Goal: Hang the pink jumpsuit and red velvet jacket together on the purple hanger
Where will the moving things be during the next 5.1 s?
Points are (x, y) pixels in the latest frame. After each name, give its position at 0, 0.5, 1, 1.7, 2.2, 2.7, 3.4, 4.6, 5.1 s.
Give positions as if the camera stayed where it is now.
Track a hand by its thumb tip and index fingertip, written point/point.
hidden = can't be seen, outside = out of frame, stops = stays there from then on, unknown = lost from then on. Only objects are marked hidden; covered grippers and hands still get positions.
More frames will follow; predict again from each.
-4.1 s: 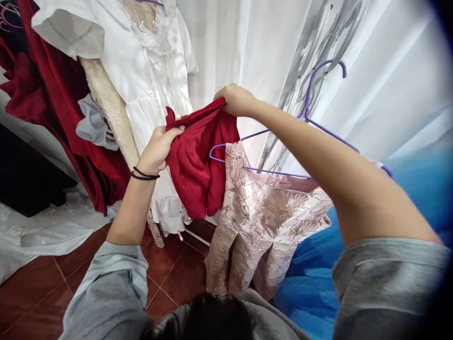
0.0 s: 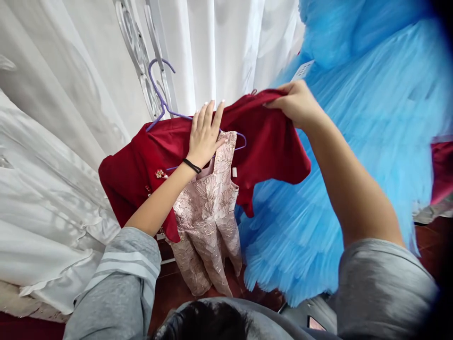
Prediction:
red velvet jacket: (184, 161) (191, 169) (195, 172) (192, 182) (185, 187) (185, 187) (185, 186) (194, 181) (188, 181)
purple hanger: (177, 121) (165, 113) stops
left hand: (231, 135)/(225, 104) (207, 136)/(214, 138) (182, 148)/(183, 144) (162, 153)/(159, 154) (141, 138)/(143, 141) (154, 138)/(155, 141) (145, 134)/(145, 136) (181, 178)/(182, 161) (152, 178)/(153, 186)

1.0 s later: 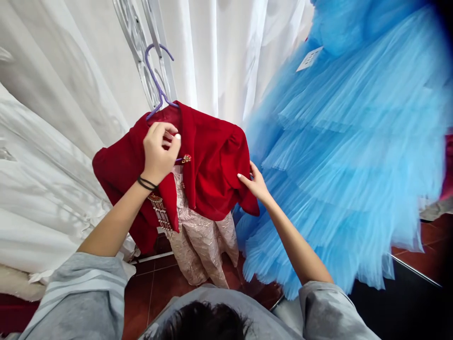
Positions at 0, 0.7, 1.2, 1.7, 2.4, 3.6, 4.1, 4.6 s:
red velvet jacket: (195, 165) (192, 175) (184, 180) (185, 180) (185, 180) (195, 174) (189, 175) (186, 177)
left hand: (181, 141)/(182, 136) (161, 146)/(158, 147) (140, 129)/(142, 133) (153, 129)/(154, 133) (144, 126)/(144, 128) (181, 172)/(181, 154) (152, 171)/(152, 179) (137, 185)/(140, 182)
right hand: (238, 173)/(241, 163) (249, 166)/(254, 157) (200, 124)/(197, 124) (190, 133)/(189, 125) unknown

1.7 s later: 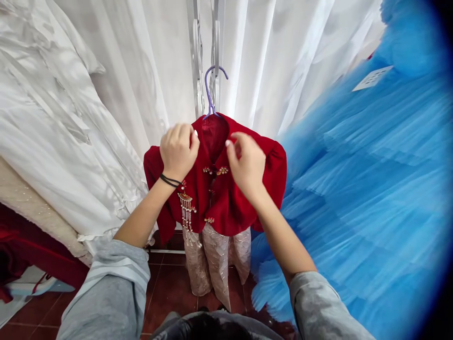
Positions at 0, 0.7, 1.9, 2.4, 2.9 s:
left hand: (198, 134)/(197, 137) (189, 130)/(189, 132) (213, 175)/(216, 159) (189, 170)/(187, 177) (173, 180)/(175, 178)

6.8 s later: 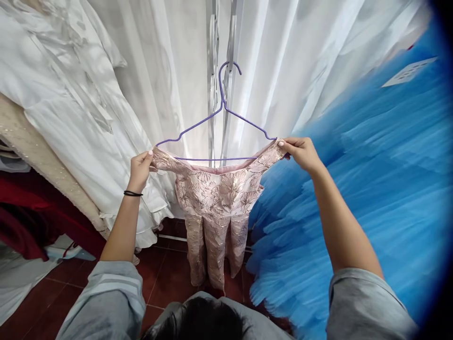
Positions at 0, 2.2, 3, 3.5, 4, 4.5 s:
pink jumpsuit: (216, 208) (209, 260) (190, 227) (201, 210) (214, 216) (234, 204)
left hand: (154, 150)/(155, 160) (170, 224)/(173, 227) (127, 167)/(96, 155) (170, 141)/(154, 116) (177, 148)/(181, 148) (177, 143)/(171, 146)
right hand: (277, 144)/(275, 149) (231, 227)/(231, 235) (227, 201)/(231, 188) (245, 194)/(251, 180) (267, 185)/(271, 179) (297, 135)/(292, 131)

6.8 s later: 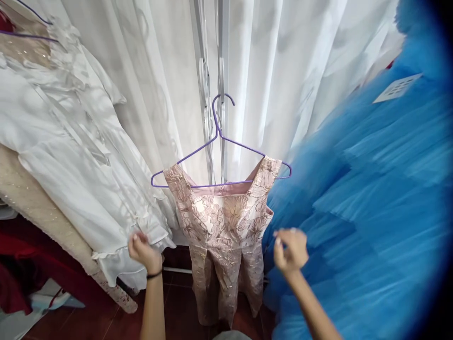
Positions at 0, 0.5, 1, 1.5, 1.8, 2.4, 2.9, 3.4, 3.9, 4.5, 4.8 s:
red velvet jacket: hidden hidden (223, 302) (230, 243) (224, 274) (257, 218) (186, 290) (139, 276) (118, 231) (151, 192) (170, 190)

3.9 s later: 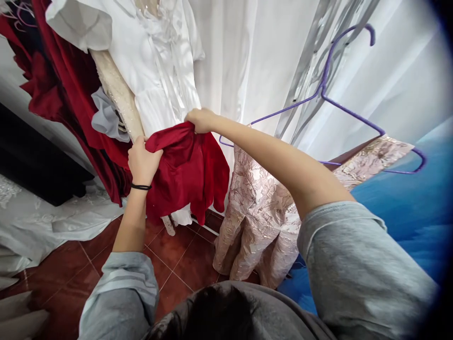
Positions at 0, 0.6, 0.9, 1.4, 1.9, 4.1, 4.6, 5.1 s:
red velvet jacket: (185, 172) (221, 146) (235, 151) (234, 126) (260, 92) (250, 171) (267, 165) (273, 166)
purple hanger: (321, 113) (321, 113) (321, 113) (321, 113) (321, 113) (312, 120) (321, 115) (318, 119)
left hand: (160, 148)/(152, 145) (219, 105)/(211, 103) (284, 137)/(288, 134) (228, 97)/(220, 99) (254, 88)/(258, 85) (284, 115)/(267, 125) (283, 117)/(269, 127) (282, 119)/(268, 127)
right hand: (198, 130)/(190, 128) (240, 100)/(240, 92) (272, 101)/(285, 99) (270, 114)/(272, 102) (276, 57)/(273, 67) unknown

